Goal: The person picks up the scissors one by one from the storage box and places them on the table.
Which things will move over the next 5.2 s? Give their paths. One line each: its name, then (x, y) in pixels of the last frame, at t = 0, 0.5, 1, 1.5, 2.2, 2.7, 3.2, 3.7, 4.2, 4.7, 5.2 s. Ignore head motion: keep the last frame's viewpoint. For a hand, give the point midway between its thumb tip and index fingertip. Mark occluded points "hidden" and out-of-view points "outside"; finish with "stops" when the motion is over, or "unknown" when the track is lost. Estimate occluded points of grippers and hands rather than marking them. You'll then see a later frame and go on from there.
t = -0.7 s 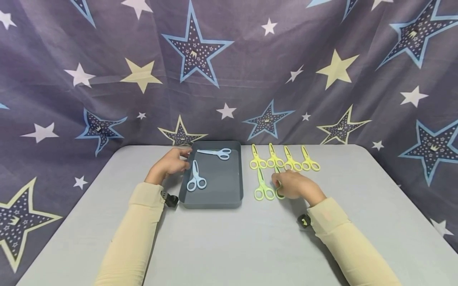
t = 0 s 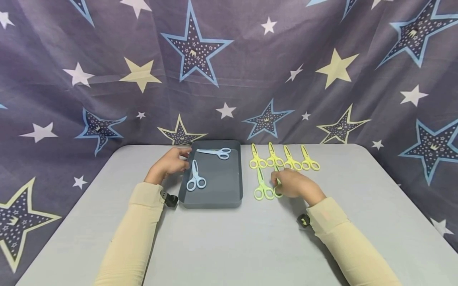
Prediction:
light blue scissors: (195, 176) (195, 176) (195, 176) (195, 176) (195, 176) (195, 176) (195, 176) (195, 176) (197, 177) (208, 176) (208, 175)
right hand: (270, 188) (266, 181) (261, 176) (248, 174) (217, 170) (205, 172) (193, 179) (191, 187) (193, 188) (204, 187) (203, 177)

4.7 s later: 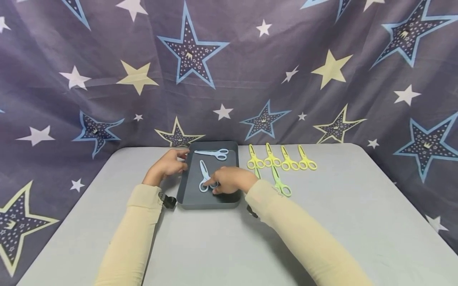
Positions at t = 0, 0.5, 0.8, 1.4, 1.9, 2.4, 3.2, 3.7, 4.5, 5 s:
light blue scissors: (206, 177) (206, 176) (205, 176) (207, 177) (208, 176) (209, 176) (208, 178) (209, 177) (210, 171) (215, 163)
right hand: (202, 188) (201, 179) (200, 179) (203, 182) (205, 184) (205, 183) (207, 186) (207, 184) (207, 180) (213, 174)

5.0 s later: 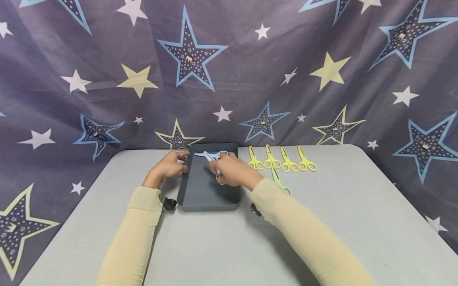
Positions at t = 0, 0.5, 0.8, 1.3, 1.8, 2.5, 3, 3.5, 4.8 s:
light blue scissors: (215, 164) (231, 161) (241, 162) (255, 163) (274, 167) (297, 175) (305, 181) (305, 184) (303, 184)
right hand: (213, 176) (226, 174) (234, 174) (246, 175) (260, 178) (281, 185) (289, 189) stops

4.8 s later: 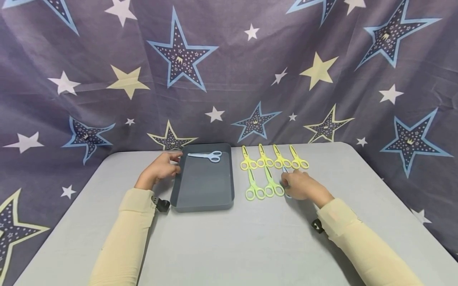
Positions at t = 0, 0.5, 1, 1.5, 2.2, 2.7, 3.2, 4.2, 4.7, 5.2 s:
light blue scissors: (289, 181) (288, 181) (278, 178) stops
right hand: (281, 189) (279, 188) (271, 178) (251, 167) (223, 158) (215, 157) (205, 160) (201, 168) (198, 175) (198, 183)

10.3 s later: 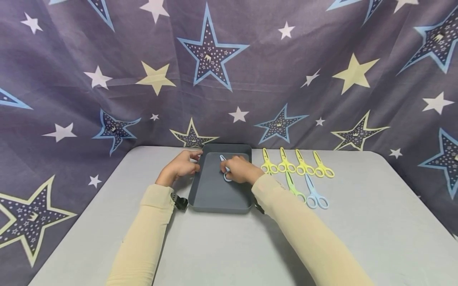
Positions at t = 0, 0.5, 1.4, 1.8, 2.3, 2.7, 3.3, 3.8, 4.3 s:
light blue scissors: (227, 168) (229, 164) (254, 153) (272, 153) (294, 160) (310, 167) (328, 178) (335, 189) (334, 192)
right hand: (221, 174) (224, 171) (249, 163) (265, 163) (288, 170) (300, 176) (315, 185) (323, 195) (323, 199)

